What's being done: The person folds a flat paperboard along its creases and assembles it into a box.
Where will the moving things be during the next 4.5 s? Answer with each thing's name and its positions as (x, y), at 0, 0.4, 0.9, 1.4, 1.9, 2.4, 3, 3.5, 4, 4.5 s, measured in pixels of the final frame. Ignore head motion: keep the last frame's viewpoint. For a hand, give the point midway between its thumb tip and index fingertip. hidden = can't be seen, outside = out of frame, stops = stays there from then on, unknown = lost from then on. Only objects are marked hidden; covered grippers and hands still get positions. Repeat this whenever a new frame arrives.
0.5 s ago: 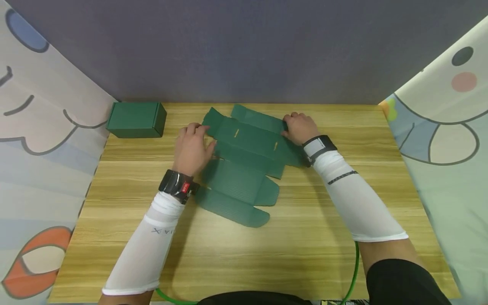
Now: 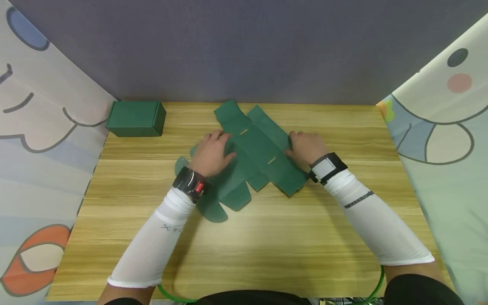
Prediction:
green foldable paperboard box: (240, 161) (241, 164) (243, 167) (243, 172) (242, 172) (243, 172) (244, 173) (245, 173) (249, 173) (251, 172)
left hand: (231, 144) (240, 149) (248, 160) (248, 168) (248, 168) (247, 167) (227, 140) (230, 137) (244, 137) (252, 138)
right hand: (290, 145) (288, 165) (287, 170) (287, 140) (270, 140) (267, 142) stops

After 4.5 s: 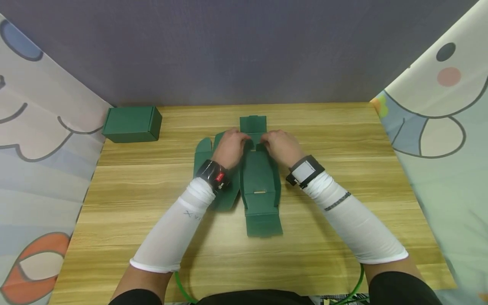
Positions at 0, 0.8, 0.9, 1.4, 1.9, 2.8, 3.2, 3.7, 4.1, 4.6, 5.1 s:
left hand: (247, 139) (256, 143) (256, 143) (256, 144) (257, 143) (237, 132) (245, 135) (246, 139) (248, 143) stops
right hand: (263, 143) (262, 143) (261, 142) (263, 117) (262, 127) (265, 135) (270, 136) (271, 136) (264, 143) (263, 149) (263, 149)

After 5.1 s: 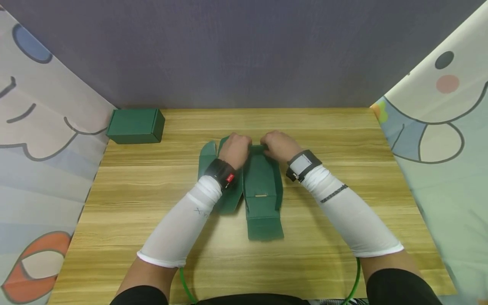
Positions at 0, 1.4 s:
green foldable paperboard box: (251, 180) (255, 189)
left hand: (246, 148) (229, 150)
right hand: (264, 152) (278, 150)

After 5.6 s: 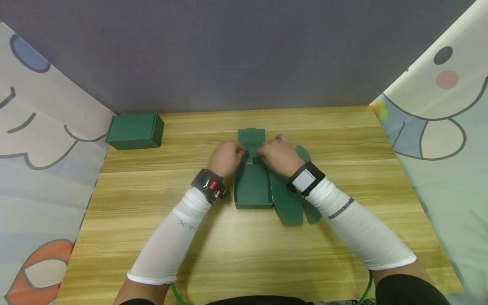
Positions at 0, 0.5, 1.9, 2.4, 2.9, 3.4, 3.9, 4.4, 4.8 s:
left hand: (243, 152) (248, 157) (252, 160) (253, 158) (253, 158) (253, 157) (236, 154) stops
right hand: (260, 158) (259, 158) (257, 131) (258, 136) (264, 145) (266, 149) (266, 149) (266, 151) (266, 145)

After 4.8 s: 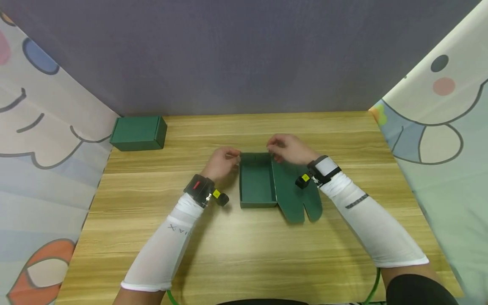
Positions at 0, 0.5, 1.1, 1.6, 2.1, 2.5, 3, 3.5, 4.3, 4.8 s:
green foldable paperboard box: (271, 182) (271, 182) (271, 181) (271, 181) (271, 181) (271, 180) (271, 170) (264, 159) (258, 158) (257, 154)
left hand: (239, 158) (239, 157) (245, 157) (245, 158) (245, 157) (250, 153) (241, 156) (235, 160) (228, 155) (219, 137)
right hand: (268, 147) (265, 154) (265, 158) (263, 158) (263, 158) (262, 158) (264, 148) (283, 160) (280, 157) (281, 156)

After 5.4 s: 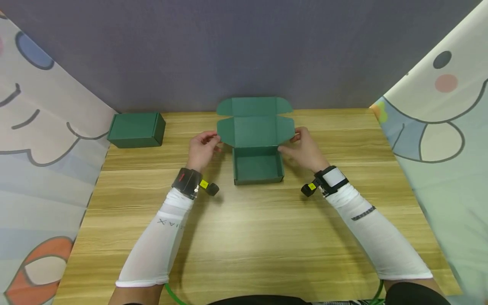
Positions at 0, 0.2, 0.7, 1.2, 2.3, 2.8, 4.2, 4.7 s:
green foldable paperboard box: (256, 145) (254, 140) (254, 136) (253, 135) (252, 145) (252, 150) (252, 154) (251, 155)
left hand: (217, 135) (216, 132) (222, 132) (222, 135) (222, 145) (215, 140) (226, 143) (227, 148)
right hand: (289, 138) (286, 133) (286, 126) (281, 128) (281, 141) (283, 143) (279, 138) (276, 145)

